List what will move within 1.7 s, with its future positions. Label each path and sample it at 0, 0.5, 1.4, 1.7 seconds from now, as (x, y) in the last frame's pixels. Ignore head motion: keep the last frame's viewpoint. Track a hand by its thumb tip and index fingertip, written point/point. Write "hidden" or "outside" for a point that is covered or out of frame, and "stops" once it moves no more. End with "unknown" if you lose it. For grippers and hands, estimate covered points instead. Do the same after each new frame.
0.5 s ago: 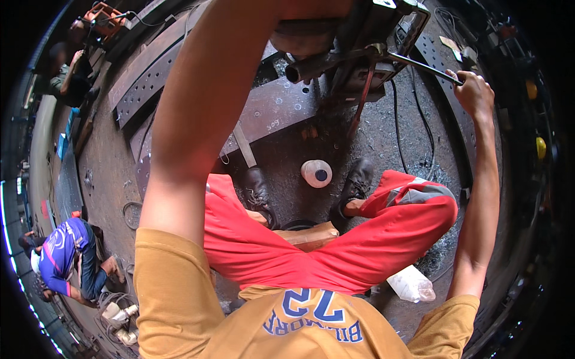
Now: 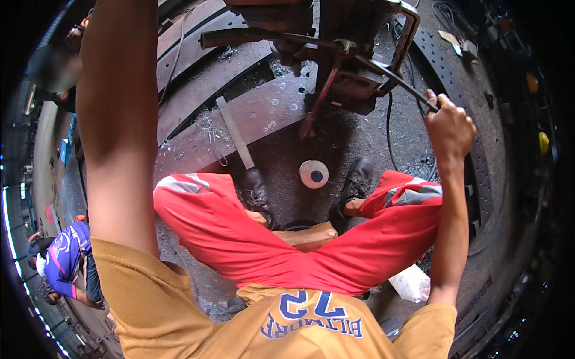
magnetic drill press with spoked feed handle: (323, 43) (315, 47) (307, 45) (308, 35)
right hand: (432, 92)/(442, 107) (437, 45)/(443, 48) (441, 25)/(448, 28) (433, 32)/(439, 27)

